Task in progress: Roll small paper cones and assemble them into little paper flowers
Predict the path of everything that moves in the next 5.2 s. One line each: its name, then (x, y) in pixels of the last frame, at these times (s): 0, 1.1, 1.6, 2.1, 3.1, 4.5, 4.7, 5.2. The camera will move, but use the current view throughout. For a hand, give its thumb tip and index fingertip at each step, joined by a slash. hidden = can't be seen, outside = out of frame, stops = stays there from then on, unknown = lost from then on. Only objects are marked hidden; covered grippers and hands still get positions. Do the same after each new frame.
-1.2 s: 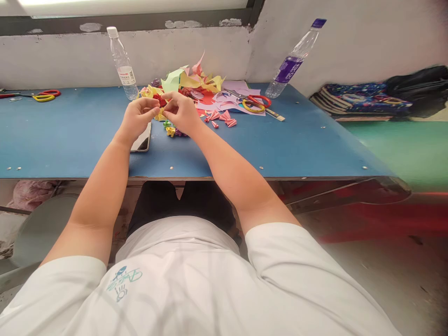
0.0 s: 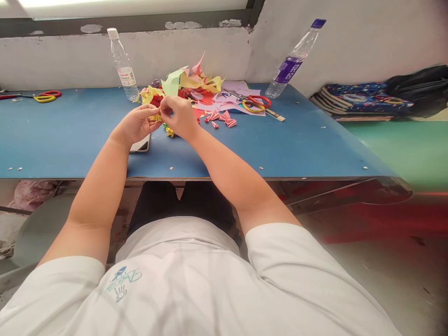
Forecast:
left hand: (160, 112)/(152, 111) (161, 111)/(151, 113) (162, 113)/(155, 115) (162, 111)/(153, 112) (157, 111)/(161, 106) (159, 115)/(154, 110) stops

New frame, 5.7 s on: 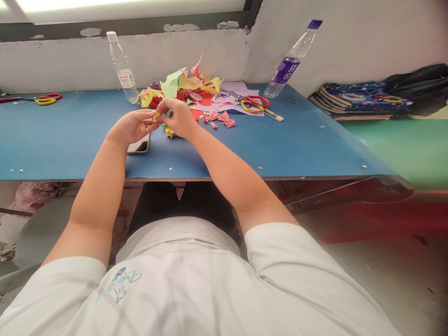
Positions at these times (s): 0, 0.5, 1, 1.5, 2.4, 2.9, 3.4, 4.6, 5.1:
small yellow paper piece: (155, 119) (154, 120) (154, 118) (154, 122) (159, 120) (159, 122) (159, 123) (161, 127) (161, 127)
left hand: (159, 113)/(157, 111) (158, 115)/(157, 111) (156, 117)/(151, 113) (160, 119)/(153, 117) (161, 122)/(155, 121) (163, 122)/(152, 117) (164, 121)/(155, 119) (163, 126)/(158, 121) (163, 127)/(157, 120)
right hand: (154, 119)/(157, 116) (148, 118)/(159, 117) (147, 115)/(157, 112) (154, 119)/(156, 121) (160, 118)/(160, 115) (153, 122)/(159, 116) (156, 121)/(163, 115) (162, 126)/(167, 122) (161, 126)/(166, 123)

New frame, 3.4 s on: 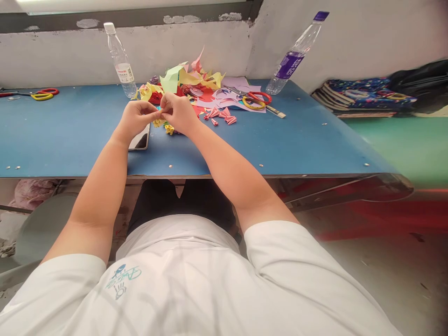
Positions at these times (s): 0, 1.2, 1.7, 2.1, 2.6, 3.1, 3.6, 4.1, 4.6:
small yellow paper piece: (159, 119) (160, 123) (160, 124) (159, 107) (158, 108) (156, 110) (156, 109) stops
left hand: (163, 118)/(154, 115) (163, 122)/(157, 117) (162, 124)/(156, 117) (160, 110)/(155, 105) (160, 109)/(155, 106) (158, 109)/(158, 103) (157, 109)/(156, 101) (155, 103)/(151, 103) (157, 103)/(157, 99)
right hand: (156, 118)/(162, 111) (161, 122)/(167, 118) (160, 123)/(165, 120) (157, 109)/(166, 109) (157, 110)/(157, 106) (158, 109)/(158, 111) (150, 106)/(160, 114) (151, 107)/(156, 109) (155, 112)/(161, 112)

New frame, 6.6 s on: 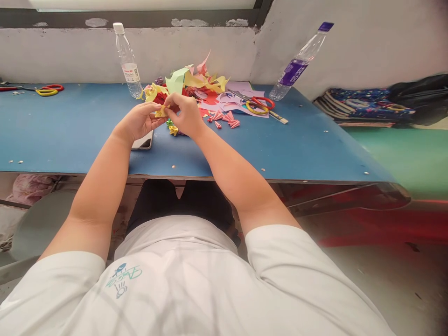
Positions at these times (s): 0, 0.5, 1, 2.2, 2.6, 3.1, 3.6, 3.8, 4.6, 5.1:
left hand: (164, 107)/(164, 105) (161, 109)/(164, 101) (160, 106)/(161, 100) (164, 108)/(160, 106) (163, 110)/(162, 110) (163, 109)/(160, 107) (162, 110)/(157, 110) (162, 111)/(157, 111) (163, 113)/(162, 109) (164, 115)/(163, 110)
right hand: (158, 107)/(164, 110) (159, 104)/(164, 101) (157, 104)/(161, 102) (158, 103)/(166, 107) (156, 107)/(164, 110) (156, 107)/(163, 109) (156, 111)/(163, 114) (156, 111)/(166, 113) (158, 116)/(166, 113) (157, 121)/(164, 119)

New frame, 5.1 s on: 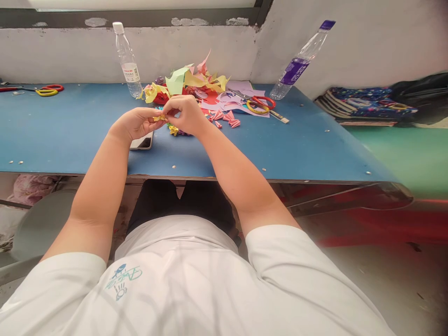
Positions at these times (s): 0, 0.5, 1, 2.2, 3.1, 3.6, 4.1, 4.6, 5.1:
right hand: (157, 120)/(164, 119) (156, 121)/(166, 118) (153, 115)/(164, 110) (157, 108)/(162, 104) (159, 110)/(160, 106) (159, 115)/(159, 111) (158, 111)/(163, 110) (156, 114)/(166, 112) (164, 116)/(163, 117)

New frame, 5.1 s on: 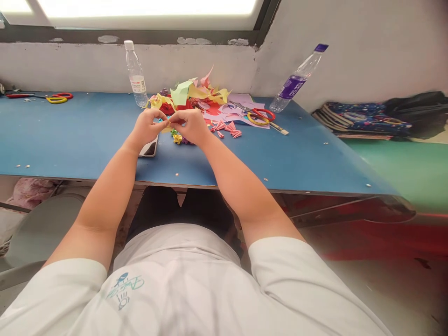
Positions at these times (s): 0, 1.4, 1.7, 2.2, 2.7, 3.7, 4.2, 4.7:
left hand: (171, 125)/(163, 125) (170, 129)/(167, 125) (168, 130)/(168, 125) (165, 133)/(168, 130) (171, 127)/(164, 120) (169, 121)/(165, 118) (170, 124)/(165, 121) (173, 126)/(166, 123)
right hand: (169, 125)/(168, 126) (168, 128)/(175, 124) (166, 130)/(178, 124) (172, 134)/(178, 128) (166, 125)/(173, 124) (166, 121)/(167, 122) (172, 123)/(168, 128) (163, 126)/(169, 125)

